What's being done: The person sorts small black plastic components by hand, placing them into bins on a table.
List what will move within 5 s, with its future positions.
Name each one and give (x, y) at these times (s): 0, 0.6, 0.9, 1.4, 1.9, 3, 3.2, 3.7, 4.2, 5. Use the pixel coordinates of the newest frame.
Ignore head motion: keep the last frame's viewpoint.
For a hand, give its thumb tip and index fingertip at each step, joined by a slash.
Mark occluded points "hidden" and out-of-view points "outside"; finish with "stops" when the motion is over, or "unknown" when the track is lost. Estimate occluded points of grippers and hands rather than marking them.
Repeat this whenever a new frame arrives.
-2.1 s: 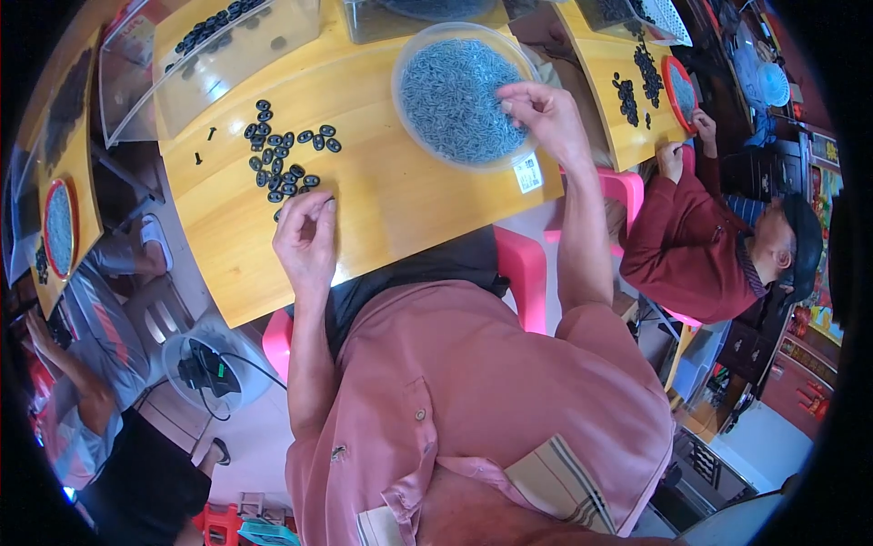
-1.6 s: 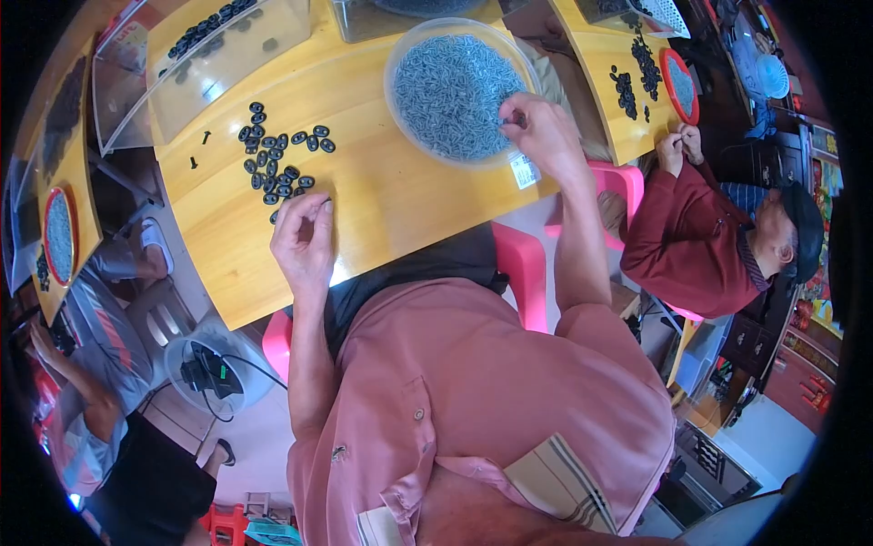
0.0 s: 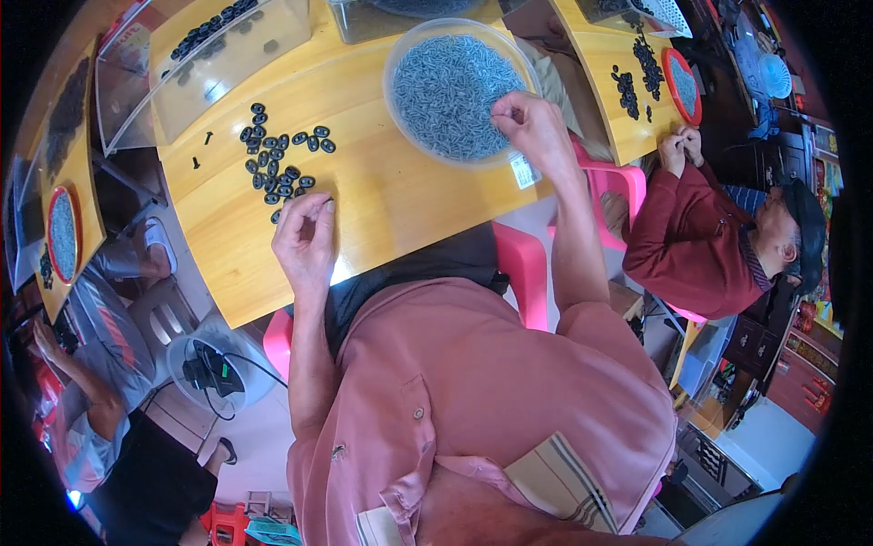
small black plastic plunger: (330, 199) (331, 199) (330, 200) (330, 199) (321, 196) (326, 200) (325, 199) (305, 193) (299, 192) (317, 193)
black oval plastic shell: (327, 146) (327, 146) (327, 146) (327, 146) (327, 146) (327, 146) (327, 146) (327, 146) (318, 188) (336, 179)
tiny metal spring: hidden hidden hidden (497, 113) (340, 181) (329, 197) (327, 197) hidden hidden hidden
left hand: (329, 204)/(326, 197) (328, 205)/(326, 196) (329, 205)/(327, 196) (327, 205)/(325, 196) (318, 201)/(312, 188) (325, 205)/(320, 196) (324, 204)/(319, 197) (303, 199)/(298, 186) (298, 199)/(292, 186) (314, 199)/(311, 188)
right hand: (499, 122)/(500, 113) (501, 123)/(500, 118) (501, 119)/(502, 111) (500, 116)/(498, 113) (351, 178)/(344, 171) (338, 192)/(335, 190) (333, 193)/(335, 188) (335, 147)/(345, 136) (328, 191)/(329, 176) (351, 181)/(336, 170)

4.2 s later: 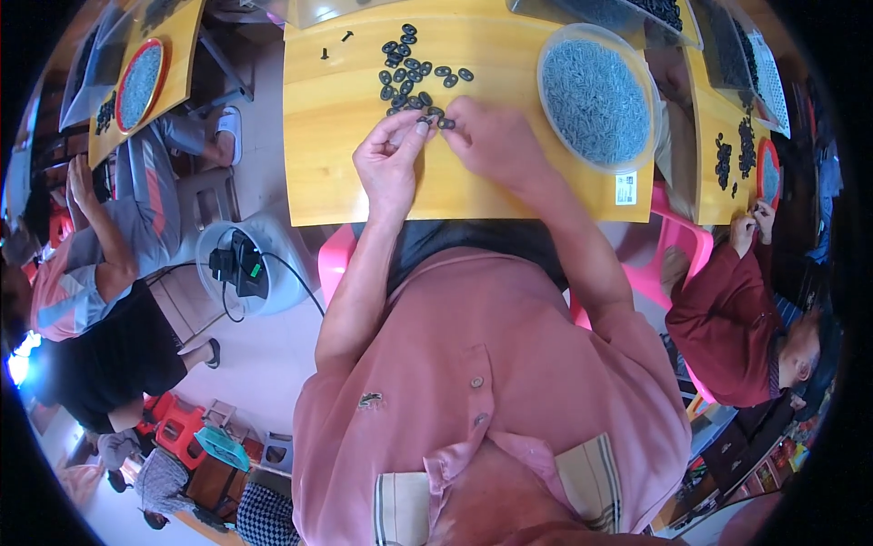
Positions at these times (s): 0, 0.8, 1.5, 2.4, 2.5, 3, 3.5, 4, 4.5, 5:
small black plastic plunger: (423, 120) (438, 129) (449, 133) (452, 135) (453, 139) (457, 149) (457, 153) hidden hidden hidden
black oval plastic shell: (446, 123) (465, 122) (456, 129) (457, 131) (458, 136) (462, 147) (463, 151) (470, 145) hidden hidden
left hand: (420, 126)/(418, 111) (434, 133)/(435, 122) (446, 134)/(444, 125) (449, 137)/(447, 125) (455, 144)/(453, 128) (469, 158)/(463, 135) (472, 160)/(456, 151) (469, 159)/(457, 140) (397, 123)/(412, 141) (347, 135)/(390, 148)
right hand: (451, 131)/(458, 118) (475, 131)/(464, 116) (466, 130)/(460, 123) (467, 129)/(461, 124) (468, 132)/(463, 125) (469, 142)/(473, 135) (469, 148)/(471, 140) (478, 141)/(475, 132) (450, 1)/outside (444, 55)/(442, 46)

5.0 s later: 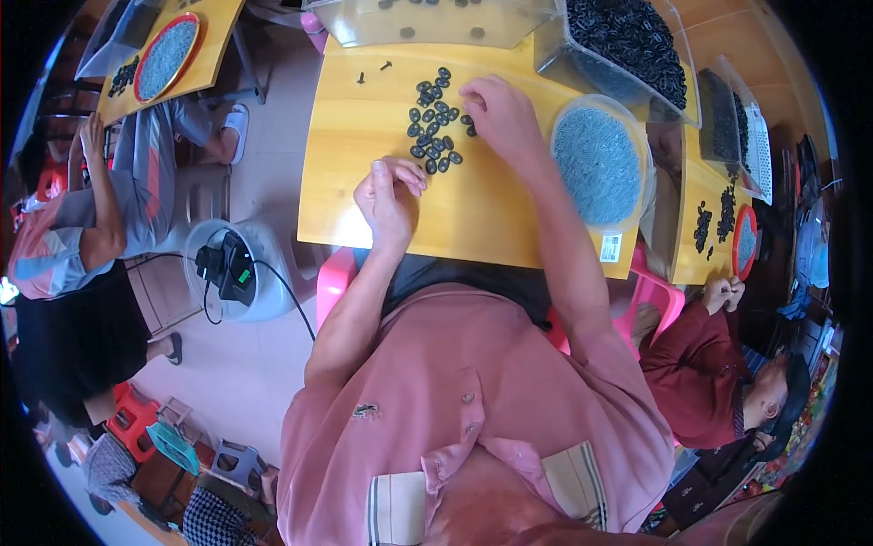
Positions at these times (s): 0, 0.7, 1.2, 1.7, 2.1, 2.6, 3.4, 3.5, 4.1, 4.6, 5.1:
small black plastic plunger: hidden hidden hidden hidden (445, 142) (450, 169) (449, 167) (450, 168) (438, 164) (443, 164) (449, 165)
left hand: (372, 162)/(409, 181) (373, 152)/(377, 132) (378, 149)/(386, 131) (392, 146)/(398, 132) (412, 147)/(414, 135) (447, 176)/(446, 165) (442, 174)/(441, 167) stops
right hand: (470, 102)/(470, 93) (432, 142)/(430, 133) (454, 138)/(456, 131) (452, 142)/(453, 134) (454, 144)/(457, 139) (464, 166)/(465, 158) (609, 162)/(609, 157) (605, 160)/(606, 155) (606, 165)/(608, 154) (612, 164)/(615, 156) (617, 162)/(618, 153)

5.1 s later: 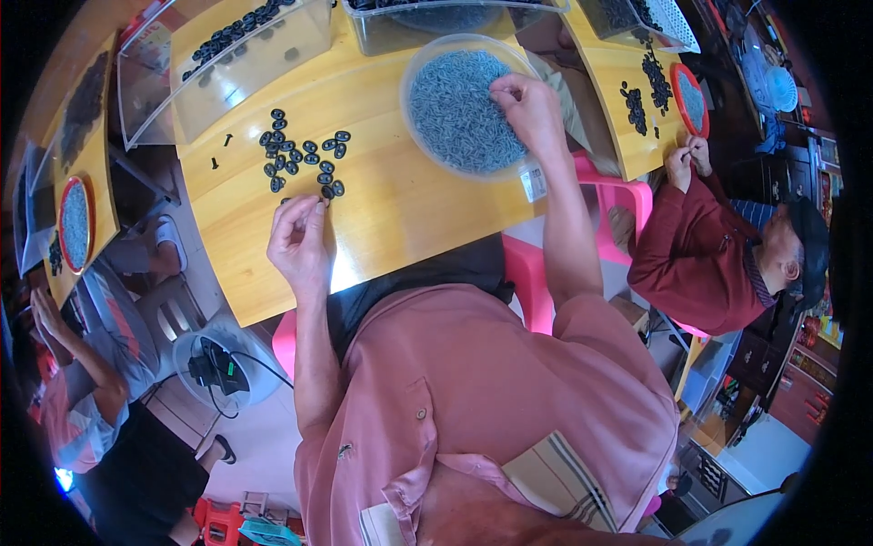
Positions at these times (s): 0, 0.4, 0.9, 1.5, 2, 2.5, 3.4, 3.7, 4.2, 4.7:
tiny metal spring: hidden (491, 93) (341, 183) (334, 195) (338, 195) (342, 197) hidden hidden hidden hidden
left hand: (320, 207)/(316, 199) (318, 209)/(313, 201) (334, 204)/(326, 195) (337, 205)/(329, 197) (338, 204)/(331, 196) (338, 204)/(331, 195) (333, 205)/(326, 196) stops
right hand: (499, 95)/(497, 85) (502, 88)/(496, 77) (358, 177)/(350, 167) (349, 188)/(338, 177) (349, 190)/(346, 183) (353, 193)/(350, 186) (355, 180)/(347, 168) (350, 189)/(343, 175) (356, 196)/(357, 182) (357, 199)/(353, 192)

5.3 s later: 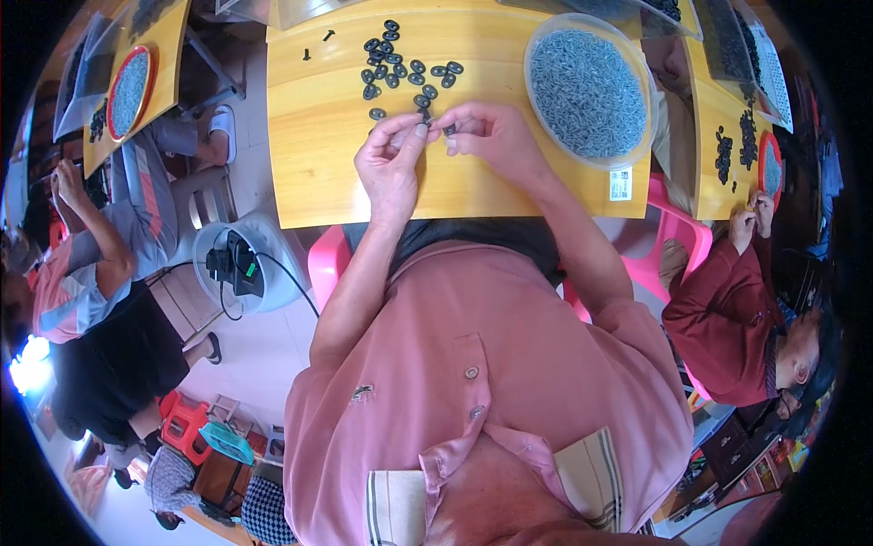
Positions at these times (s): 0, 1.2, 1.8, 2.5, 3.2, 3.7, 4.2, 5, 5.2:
small black plastic plunger: (426, 123) (440, 129) (441, 128) (442, 128) (442, 129) (442, 128) (442, 129) (449, 143) (449, 148)
black oval plastic shell: (449, 130) (456, 117) (452, 120) (454, 120) (448, 124) (447, 125) (446, 125) (453, 143) (453, 148)
left hand: (420, 129)/(418, 118) (434, 131)/(435, 120) (435, 131)/(435, 119) (436, 131)/(436, 121) (435, 129)/(436, 120) (438, 128)/(438, 120) (437, 128)/(438, 121) (458, 152)/(455, 129) (464, 157)/(459, 133)
right hand: (454, 136)/(440, 127) (465, 123)/(455, 109) (461, 124)/(453, 113) (463, 122)/(456, 114) (459, 125)/(453, 117) (459, 126)/(452, 119) (458, 124)/(451, 119) (461, 137)/(460, 124) (458, 142)/(458, 126)

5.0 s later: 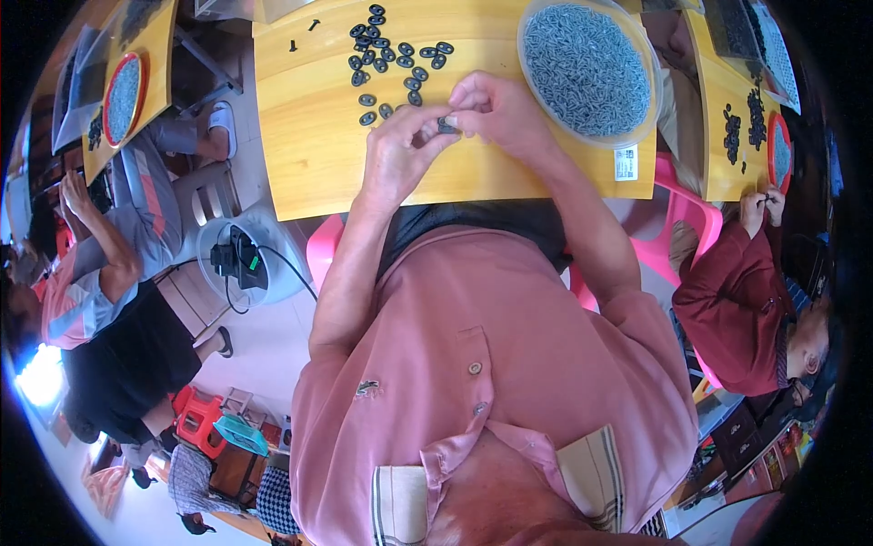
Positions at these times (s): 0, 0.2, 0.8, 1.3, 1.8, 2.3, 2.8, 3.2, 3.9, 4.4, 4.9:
black oval plastic shell: (447, 126) (447, 131) (447, 135) (446, 137) (440, 118) (418, 12) hidden hidden hidden hidden hidden
small black plastic plunger: hidden hidden hidden hidden hidden hidden hidden hidden (372, 80) (397, 105) (431, 108)
left hand: (453, 135)/(449, 111) (459, 139)/(454, 115) (456, 134)/(447, 121) (457, 144)/(449, 127) (446, 127)/(437, 109) (428, 119)/(417, 108) (321, 120)/(361, 133) (312, 130)/(353, 137) (369, 93)/(363, 79) (393, 110)/(395, 94) (426, 118)/(426, 107)
right hand: (455, 119)/(454, 105) (453, 125)/(452, 108) (455, 126)/(453, 111) (456, 129)/(454, 118) (451, 112)/(446, 104) (433, 16)/outside (439, 67)/(438, 62) (385, 62)/(384, 58) (386, 78)/(383, 71) (406, 106)/(409, 100) (441, 114)/(439, 114)

